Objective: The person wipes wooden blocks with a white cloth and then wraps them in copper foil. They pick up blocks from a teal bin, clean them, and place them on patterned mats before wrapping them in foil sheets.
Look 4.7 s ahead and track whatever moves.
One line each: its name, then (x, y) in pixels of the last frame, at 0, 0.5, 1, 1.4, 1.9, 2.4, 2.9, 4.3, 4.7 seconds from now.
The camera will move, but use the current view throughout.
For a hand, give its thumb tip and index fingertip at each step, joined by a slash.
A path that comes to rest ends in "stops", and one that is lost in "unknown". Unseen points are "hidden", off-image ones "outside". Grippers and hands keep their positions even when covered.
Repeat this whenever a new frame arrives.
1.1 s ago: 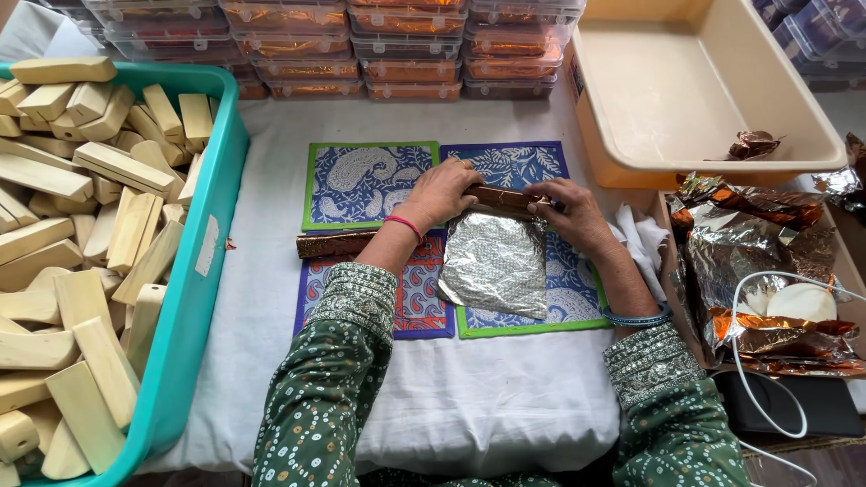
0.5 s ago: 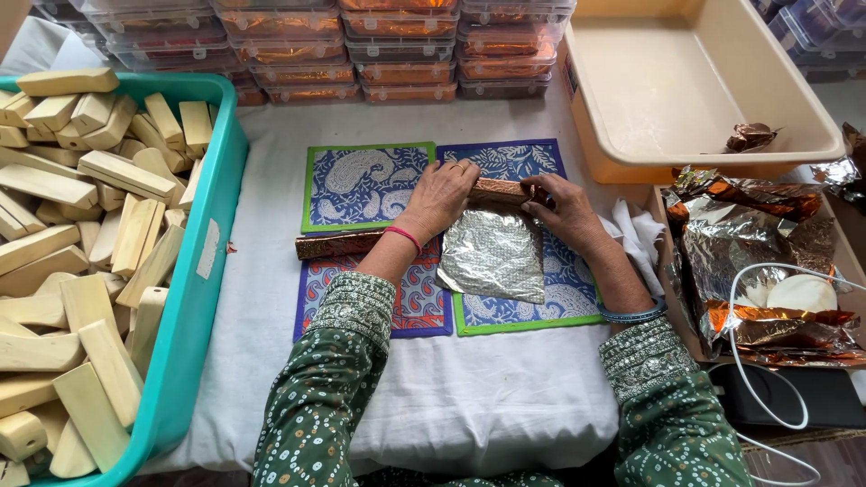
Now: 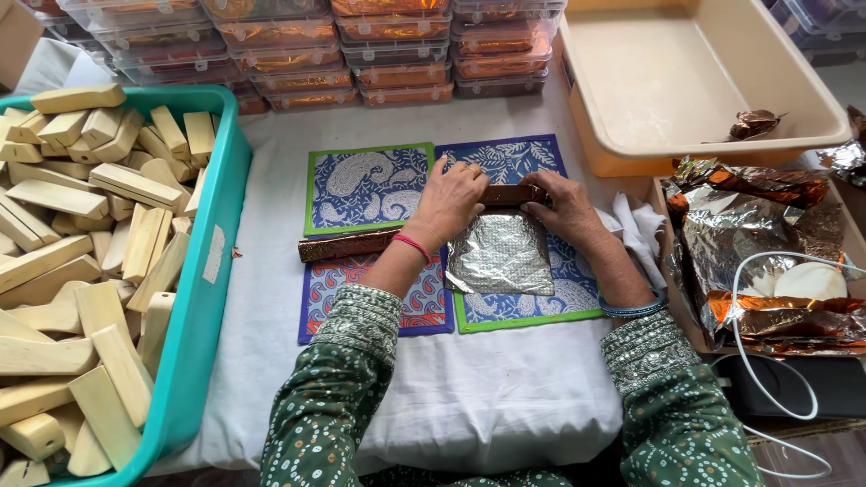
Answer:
wooden block wrapped in copper foil: (506, 196) (508, 198) (502, 199) (500, 203) (496, 202) (499, 209) (499, 210) (488, 215) (488, 221)
left hand: (480, 209)/(481, 184) (469, 200)/(481, 193) (479, 204)/(483, 202) (468, 217)/(486, 205) (469, 210)/(472, 193) (463, 219)/(477, 210) (460, 214)/(475, 201) (445, 230)/(452, 201) (470, 239)/(471, 203)
right hand: (524, 207)/(524, 184) (523, 211)/(521, 190) (521, 211)/(523, 197) (516, 207)/(515, 196) (514, 210)/(513, 191) (514, 221)/(513, 203) (513, 221)/(511, 195) (511, 222)/(511, 205) (515, 221)/(514, 210)

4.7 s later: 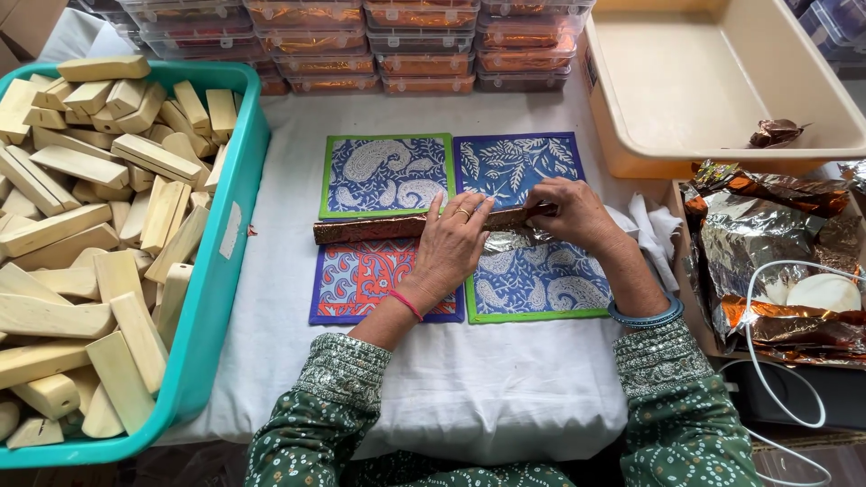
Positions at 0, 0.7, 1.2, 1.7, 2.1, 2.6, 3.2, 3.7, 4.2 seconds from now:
wooden block wrapped in copper foil: (506, 218) (508, 229) (501, 230) (493, 239) (458, 247) (384, 264) (357, 257) stops
left hand: (487, 235)/(490, 199) (489, 242)/(487, 232) (465, 221)/(464, 198) (427, 208)/(425, 192) (392, 187)/(389, 170) (358, 178)/(358, 168) (357, 224)/(340, 194) (309, 301)/(300, 284) (442, 293)/(445, 268)
right hand: (533, 220)/(533, 209) (535, 236)/(531, 215) (529, 236)/(521, 215) (522, 245)/(514, 226) (500, 255)/(492, 236) (433, 263)/(425, 241) (363, 263)/(383, 232) (227, 276)/(232, 259) (430, 333)/(433, 321)

